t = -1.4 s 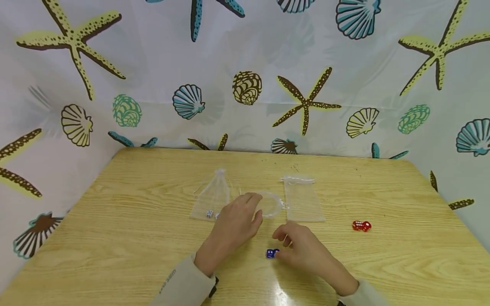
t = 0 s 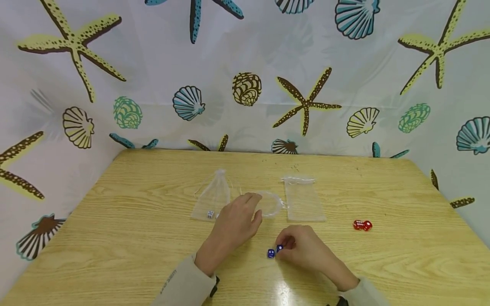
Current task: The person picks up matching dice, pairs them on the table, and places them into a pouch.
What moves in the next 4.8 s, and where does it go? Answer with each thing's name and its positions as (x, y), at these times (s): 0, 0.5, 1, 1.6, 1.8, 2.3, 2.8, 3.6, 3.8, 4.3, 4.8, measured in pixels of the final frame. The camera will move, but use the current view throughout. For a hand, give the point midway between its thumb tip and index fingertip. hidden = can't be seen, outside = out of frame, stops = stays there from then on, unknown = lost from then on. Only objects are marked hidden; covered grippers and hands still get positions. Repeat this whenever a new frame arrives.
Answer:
blue die: (279, 248) (289, 227) (288, 206) (276, 205) (276, 207) (262, 202) stops
right hand: (262, 240) (270, 220) (269, 201) (258, 200) (258, 202) (260, 202) (260, 202) (266, 218) (262, 229) (257, 242) (257, 244)

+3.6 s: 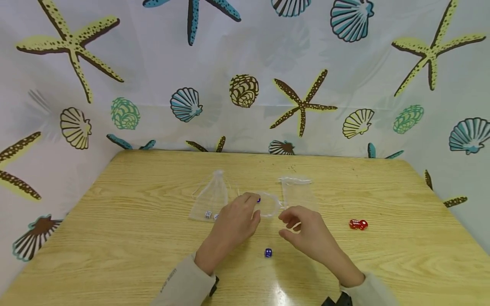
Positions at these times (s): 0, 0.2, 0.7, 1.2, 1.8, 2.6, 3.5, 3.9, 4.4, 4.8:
blue die: (268, 252) (268, 252) (268, 252) (268, 252) (270, 246) (284, 214) (270, 206) (271, 212) (267, 199) (267, 199)
right hand: (263, 218) (259, 229) (255, 242) (254, 244) (256, 239) (266, 210) (254, 202) (256, 203) (258, 203) (260, 201)

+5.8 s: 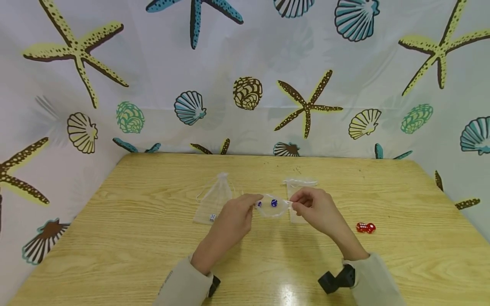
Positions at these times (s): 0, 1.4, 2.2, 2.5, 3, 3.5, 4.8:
blue die: (259, 204) (255, 202) (256, 224) (255, 233) (258, 226) stops
blue die: (274, 203) (270, 201) (272, 221) (271, 231) (273, 225) stops
sheer white drawstring pouch: (269, 207) (264, 204) (265, 217) (266, 221) (266, 211) (267, 207) (261, 196)
left hand: (244, 196) (220, 197) (213, 192) (213, 190) (215, 188) (235, 199) (238, 201)
right hand: (275, 199) (285, 200) (296, 192) (295, 190) (285, 184) (267, 198) (286, 205)

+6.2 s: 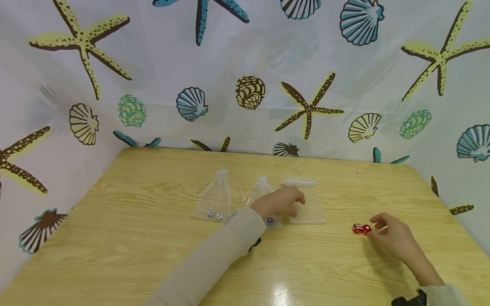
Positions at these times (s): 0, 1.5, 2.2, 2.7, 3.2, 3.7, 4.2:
red die: (366, 229) (367, 228) (346, 226) (314, 238) (283, 260) (277, 265) (277, 264)
right hand: (343, 220) (342, 223) (323, 220) (296, 231) (268, 251) (263, 255) (283, 242)

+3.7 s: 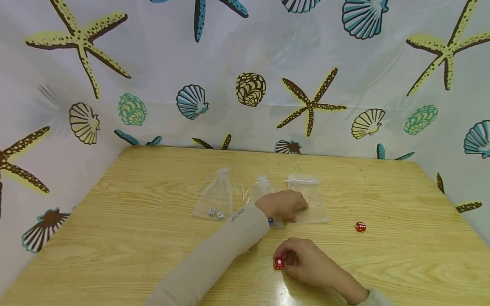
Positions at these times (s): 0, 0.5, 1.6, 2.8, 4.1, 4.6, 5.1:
red die: (361, 226) (361, 226) (360, 226) (357, 225) (290, 251) (289, 255) (289, 255)
right hand: (265, 254) (285, 241) (337, 217) (330, 220) (273, 246) (273, 248) (284, 241)

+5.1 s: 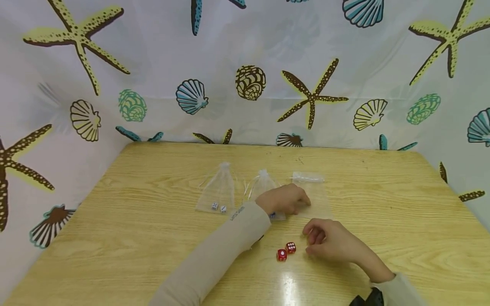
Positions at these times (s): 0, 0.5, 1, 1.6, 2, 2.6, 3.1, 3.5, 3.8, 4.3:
sheer white drawstring pouch: (312, 195) (311, 195) (311, 193) (313, 186) (306, 179) (290, 183) (285, 189) (285, 193) (284, 190) (288, 189)
left hand: (285, 202) (281, 199) (286, 194) (283, 180) (275, 177) (260, 182) (254, 187) (255, 190) (255, 191) (245, 181)
right hand: (286, 234) (296, 224) (303, 216) (310, 203) (308, 199) (296, 184) (283, 178) (279, 179) (280, 178) (285, 173)

